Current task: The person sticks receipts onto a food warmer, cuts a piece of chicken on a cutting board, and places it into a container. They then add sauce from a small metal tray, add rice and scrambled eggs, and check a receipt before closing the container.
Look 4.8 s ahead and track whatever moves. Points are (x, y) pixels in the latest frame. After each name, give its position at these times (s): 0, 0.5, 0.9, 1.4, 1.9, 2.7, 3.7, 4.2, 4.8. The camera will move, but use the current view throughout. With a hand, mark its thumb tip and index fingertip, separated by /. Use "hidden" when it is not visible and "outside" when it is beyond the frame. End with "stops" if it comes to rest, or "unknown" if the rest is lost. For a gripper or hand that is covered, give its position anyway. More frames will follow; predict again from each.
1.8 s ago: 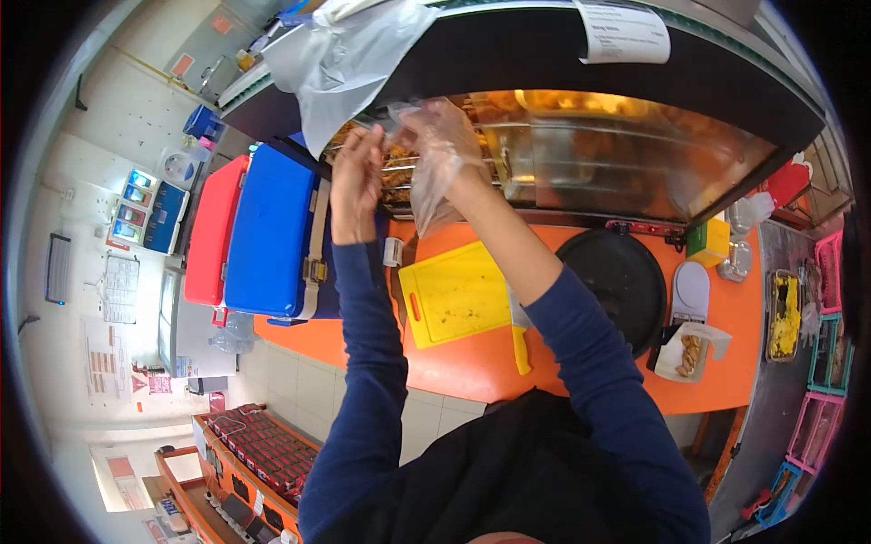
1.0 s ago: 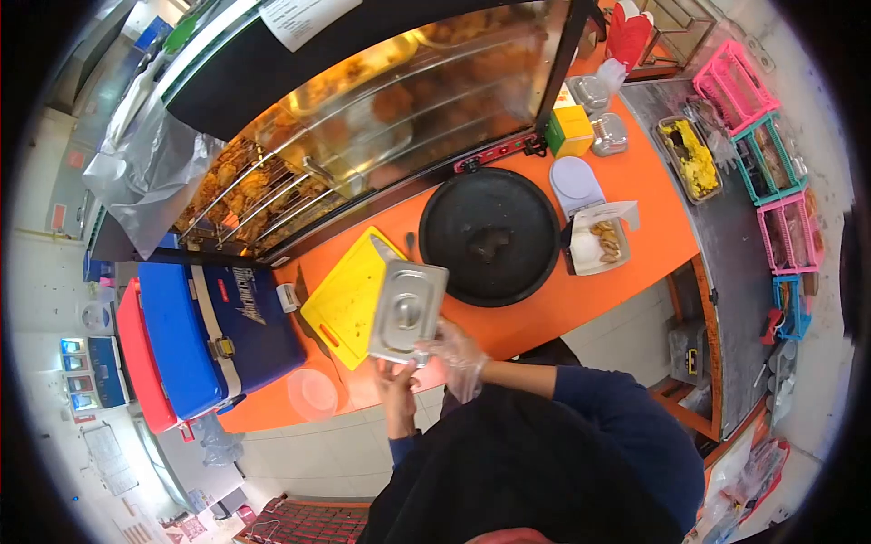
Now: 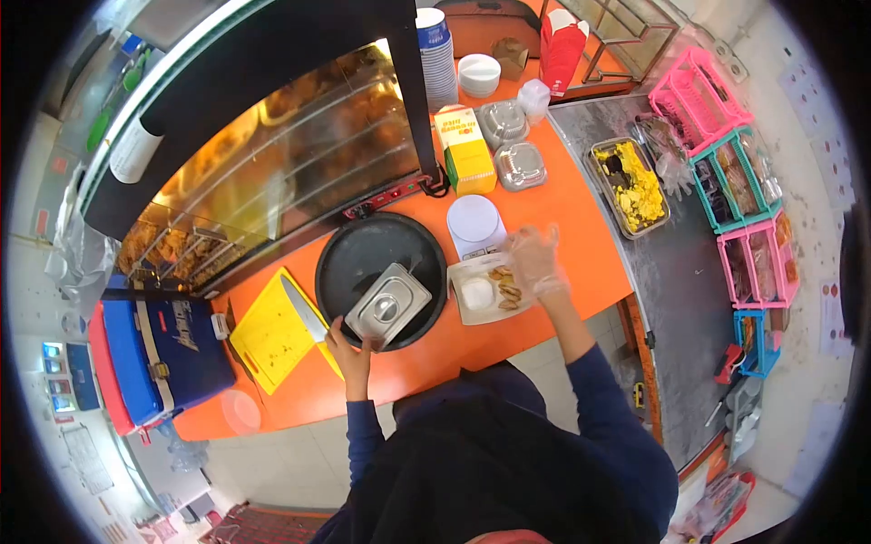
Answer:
steel pan lid with knob: (388, 306) (395, 291) (381, 275) (366, 255) stops
paper takeaway box with rice and chicken: (490, 290) (560, 265) (577, 256) stops
small white bowl: (478, 69) (478, 69) (478, 69) (478, 69) (478, 69) (482, 70) (473, 75) (479, 54) (487, 54)
left hand: (371, 333)/(344, 315) (389, 305)/(382, 293) (377, 282)/(373, 274) (358, 250)/(367, 247) (476, 158)/(468, 160) (493, 81)/(492, 79) (491, 80)/(492, 78) (481, 53)/(482, 49) (498, 45)/(503, 40)
right hand: (518, 244)/(512, 239) (589, 215)/(585, 211) (502, 268)/(496, 245) (508, 265)/(499, 240) (514, 189)/(510, 180) (493, 85)/(496, 89) (487, 95)/(488, 99) (497, 63)/(503, 70) (499, 62)/(493, 64)

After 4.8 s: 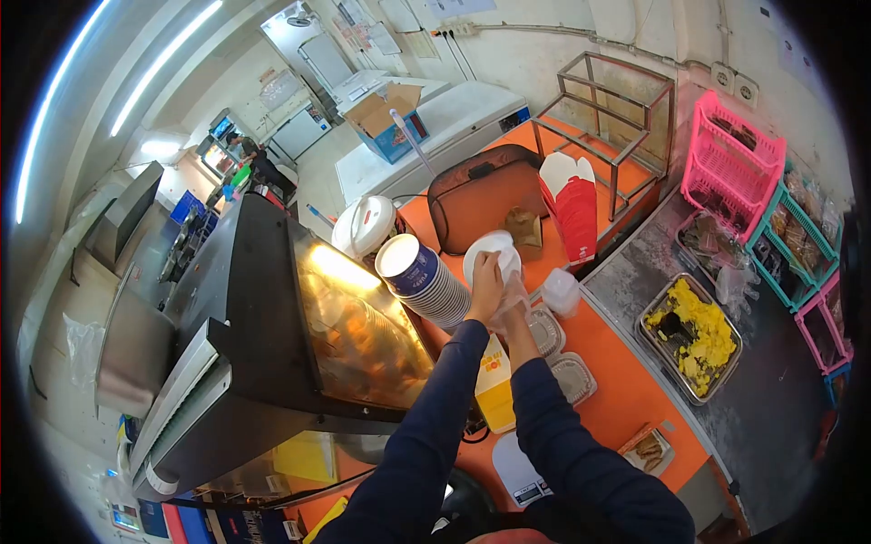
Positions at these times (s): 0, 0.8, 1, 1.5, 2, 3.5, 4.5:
long dark spoon: (451, 527) (451, 527) (451, 527) (451, 527) (443, 542) hidden (478, 539)
small white bowl: (490, 261) (519, 456) (509, 452) stops
left hand: (494, 257)/(498, 245) (525, 482)/(531, 471) (524, 475)/(525, 464) outside outside outside outside
right hand: (506, 267)/(502, 265) (582, 500)/(577, 490) (566, 529)/(563, 518) (557, 516)/(553, 493) outside outside outside

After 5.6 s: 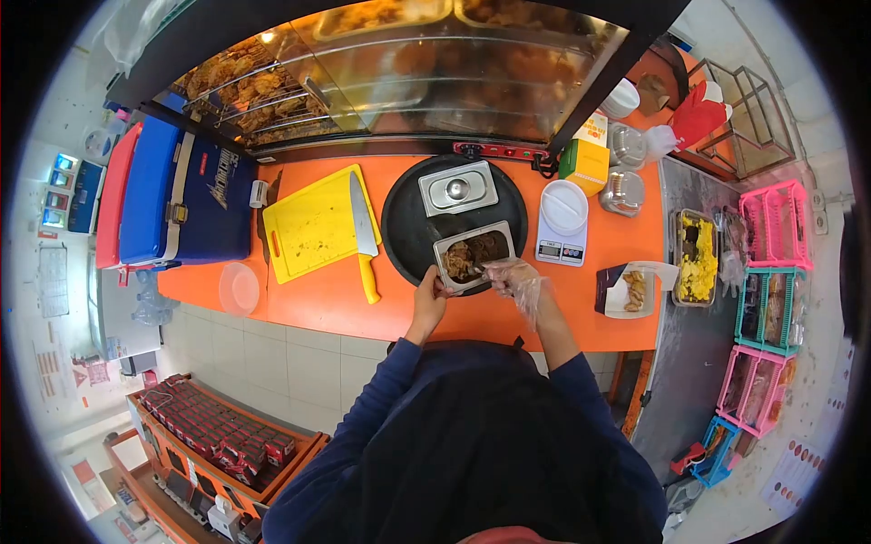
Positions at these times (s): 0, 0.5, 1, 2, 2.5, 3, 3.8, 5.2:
long dark spoon: (485, 267) (485, 253) (503, 248) (541, 237) (587, 223) (586, 226) (498, 271) (575, 229)
right hand: (490, 268)/(485, 267) (489, 264)/(491, 259) (475, 265)/(469, 263) (562, 251)/(552, 242) (594, 229)/(588, 222) (596, 221)/(594, 232) (486, 262)/(485, 259) (579, 228)/(581, 229)

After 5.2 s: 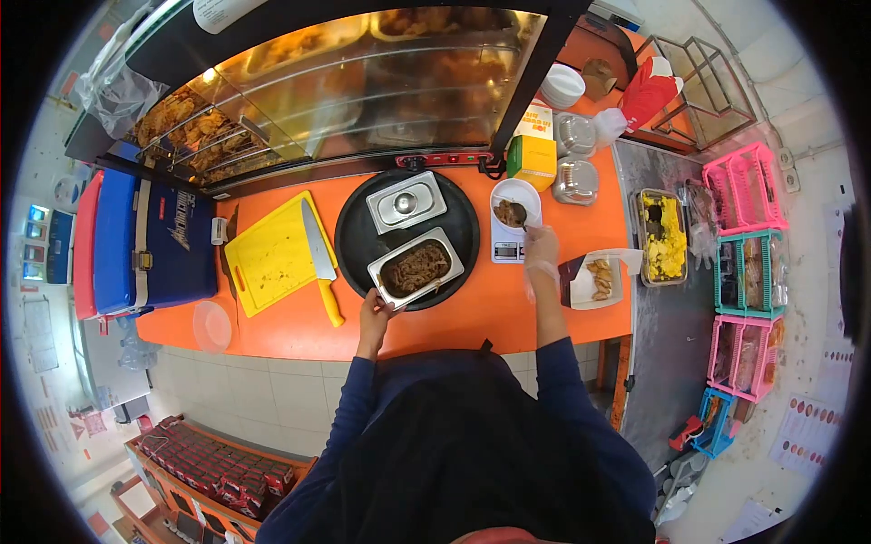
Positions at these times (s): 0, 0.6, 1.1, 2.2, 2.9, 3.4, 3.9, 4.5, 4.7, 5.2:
long dark spoon: (527, 227) (500, 235) (422, 272) (448, 274) (533, 228) (545, 227) (519, 231) (439, 261) stops
right hand: (531, 226)/(533, 226) (504, 246)/(498, 238) (431, 270)/(429, 267) (437, 274)/(436, 270) (538, 231)/(534, 229) (555, 230)/(553, 228) (526, 238)/(525, 232) (459, 218)/(457, 212) (449, 196)/(445, 190) (514, 188)/(515, 191)

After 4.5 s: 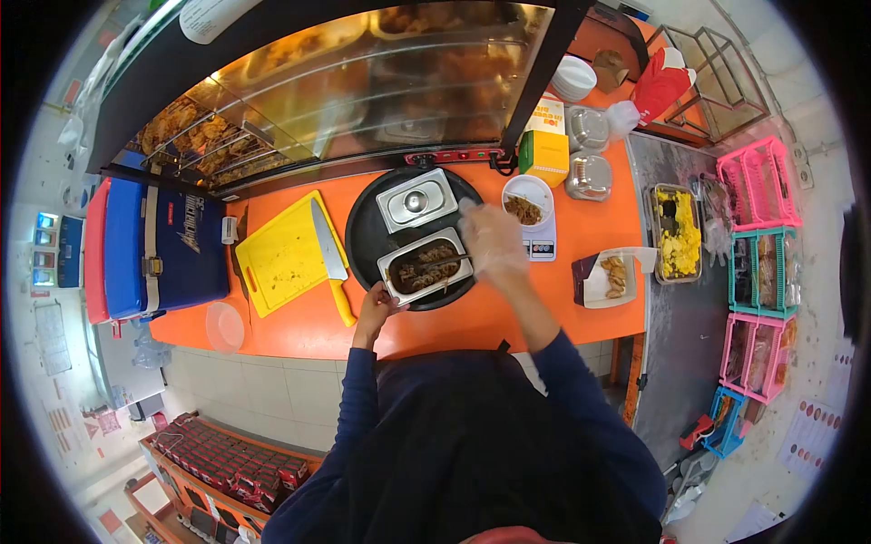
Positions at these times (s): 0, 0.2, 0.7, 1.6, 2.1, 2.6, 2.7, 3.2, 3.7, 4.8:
long dark spoon: (446, 261) (446, 261) (446, 261) (440, 267) (542, 229) (561, 233) (560, 233) (562, 231) (550, 225) (555, 214)
right hand: (468, 219)/(467, 212) (460, 195)/(456, 189) (525, 186)/(527, 189) (449, 265)/(451, 261) (547, 241)/(546, 235) (569, 237)/(570, 239) (565, 241)/(567, 238) (562, 246)/(560, 238) (560, 231)/(561, 225) (534, 205)/(527, 189)

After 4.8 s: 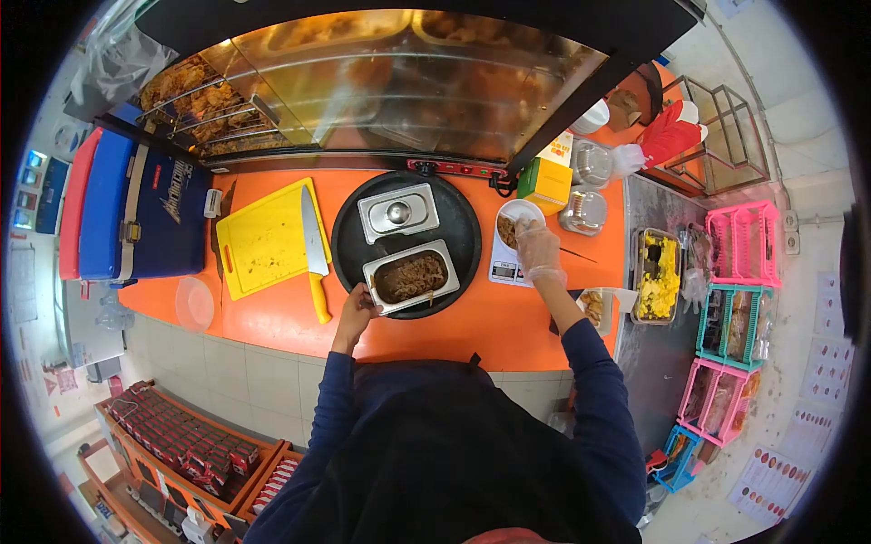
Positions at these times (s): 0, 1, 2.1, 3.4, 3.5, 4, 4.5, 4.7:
long dark spoon: (547, 243) (464, 287) (447, 282) (550, 253) (548, 252) (541, 256) (445, 272) (445, 272)
right hand: (530, 233)/(525, 216) (428, 274)/(432, 255) (417, 287)/(417, 274) (540, 241)/(537, 233) (538, 244)/(539, 237) (533, 256)/(533, 233) (503, 231)/(508, 218) (524, 222)/(527, 219)

